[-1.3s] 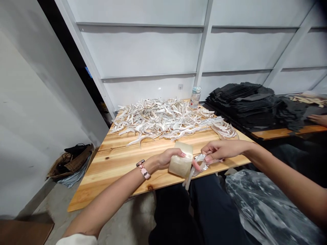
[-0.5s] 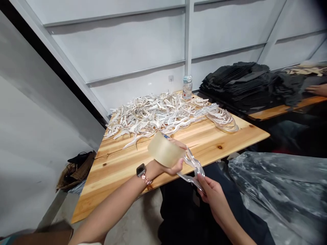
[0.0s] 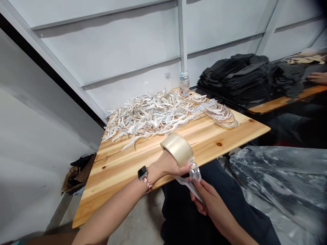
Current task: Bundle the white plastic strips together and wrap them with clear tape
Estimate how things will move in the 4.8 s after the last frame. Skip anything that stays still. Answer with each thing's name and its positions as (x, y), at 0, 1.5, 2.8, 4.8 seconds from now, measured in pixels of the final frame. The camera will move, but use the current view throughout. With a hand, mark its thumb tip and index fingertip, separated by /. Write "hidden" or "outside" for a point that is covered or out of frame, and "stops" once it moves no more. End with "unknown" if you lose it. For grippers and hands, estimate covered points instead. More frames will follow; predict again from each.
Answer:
roll of clear tape: (177, 149) (171, 143) (182, 159) (153, 139)
forked bundle of wavy white strips: (192, 180) (185, 173) (200, 170) (225, 173)
left hand: (193, 166)/(189, 159) (181, 146)/(185, 139) (187, 154)/(191, 156) (145, 125)/(155, 125)
right hand: (194, 178)/(186, 182) (189, 183)/(188, 193) (195, 178)/(195, 188) (232, 170)/(223, 171)

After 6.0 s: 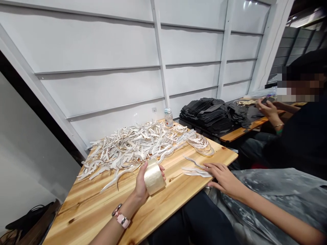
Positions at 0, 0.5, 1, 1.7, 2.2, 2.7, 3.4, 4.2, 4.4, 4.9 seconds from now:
roll of clear tape: (154, 178) (154, 177) (152, 177) (152, 176) (152, 176) (152, 176) (152, 176) (149, 170) (148, 170) (138, 166)
forked bundle of wavy white strips: (198, 169) (205, 159) (185, 127) (185, 130) (183, 131) (184, 135) stops
left hand: (148, 162)/(160, 168) (147, 163)/(160, 169) (148, 163)/(162, 171) (148, 163)/(162, 172) (149, 163)/(162, 172) (149, 163)/(162, 172) (149, 163)/(162, 172) (134, 156)/(154, 158) (134, 157)/(151, 156) (134, 161)/(140, 156)
right hand: (207, 183)/(203, 169) (220, 159)/(214, 160) (191, 131)/(192, 128) (192, 128)/(189, 129) (186, 133)/(185, 135) (190, 125)/(193, 127) (187, 125)/(188, 128) (153, 155)/(152, 153) (156, 158)/(155, 156) (162, 138)/(160, 139)

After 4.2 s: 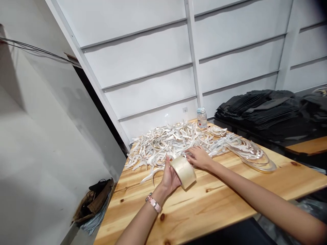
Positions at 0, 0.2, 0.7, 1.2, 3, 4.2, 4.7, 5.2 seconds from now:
roll of clear tape: (183, 172) (183, 172) (172, 166) (177, 168) hidden (194, 178) (210, 200) (175, 166)
narrow bundle of wavy white strips: (197, 158) (196, 158) (198, 152) (203, 205) (224, 232) (220, 209) (223, 204) (225, 200)
left hand: (168, 156)/(188, 160) (169, 157)/(184, 158) (169, 161)/(173, 156) (167, 158)/(178, 155) unknown
right hand: (186, 157)/(185, 155) (189, 160)/(188, 157) (198, 140)/(194, 141) (214, 226)/(202, 221) (224, 235)/outside (225, 231)/outside (227, 234)/outside (241, 235)/outside

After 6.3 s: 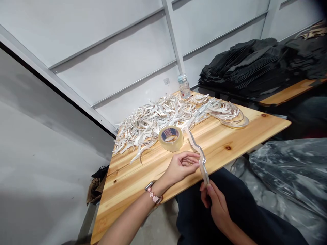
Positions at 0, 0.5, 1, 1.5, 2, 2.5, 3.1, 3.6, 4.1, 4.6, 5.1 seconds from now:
narrow bundle of wavy white strips: (200, 156) (199, 157) (196, 156) (185, 147) (187, 145) stops
left hand: (202, 166)/(200, 158) (201, 166)/(200, 160) (196, 167)/(201, 163) (185, 159)/(186, 153) (187, 162)/(188, 155) (187, 162)/(189, 155) (188, 161)/(187, 156) (188, 160)/(187, 157) (186, 155)/(184, 151) (187, 159)/(188, 152) (186, 160)/(187, 155)
right hand: (208, 184)/(201, 191) (207, 184)/(201, 193) (211, 167)/(201, 169) (186, 149)/(189, 158) (188, 150)/(187, 159) (187, 150)/(188, 159) (186, 149)/(186, 157) (186, 150)/(186, 158) (186, 148)/(184, 154) (187, 148)/(186, 158) (186, 149)/(187, 158)

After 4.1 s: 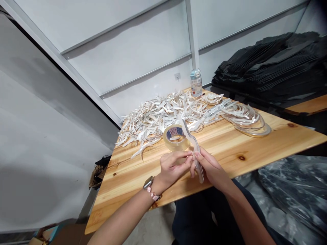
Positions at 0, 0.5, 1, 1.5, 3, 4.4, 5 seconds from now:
left hand: (192, 159)/(191, 155) (192, 164)/(195, 157) (192, 165)/(194, 159) (191, 164)/(194, 158) (191, 159)/(188, 154) (184, 153)/(179, 152) (190, 158)/(188, 157)
right hand: (193, 152)/(189, 157) (194, 152)/(191, 162) (193, 152)/(192, 162) (193, 152)/(191, 160) (194, 151)/(191, 159) (193, 152)/(194, 164) (193, 153)/(195, 167)

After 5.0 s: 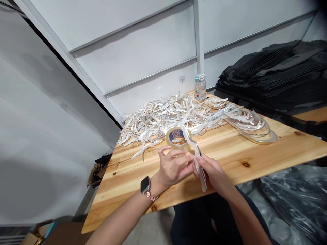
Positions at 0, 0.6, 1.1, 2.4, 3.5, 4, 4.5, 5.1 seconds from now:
narrow bundle of wavy white strips: (197, 153) (189, 153) (211, 107) (207, 115) stops
bunch of short curved white strips: hidden hidden hidden hidden (147, 110) (147, 105) (149, 96) (161, 124)
left hand: (192, 161)/(192, 160) (185, 156)/(181, 156) (186, 163)/(189, 163) (185, 165)/(187, 163) unknown
right hand: (196, 156)/(197, 171) (191, 160)/(192, 175) (222, 100)/(215, 101) (168, 117)/(168, 113) (145, 113)/(146, 111) unknown

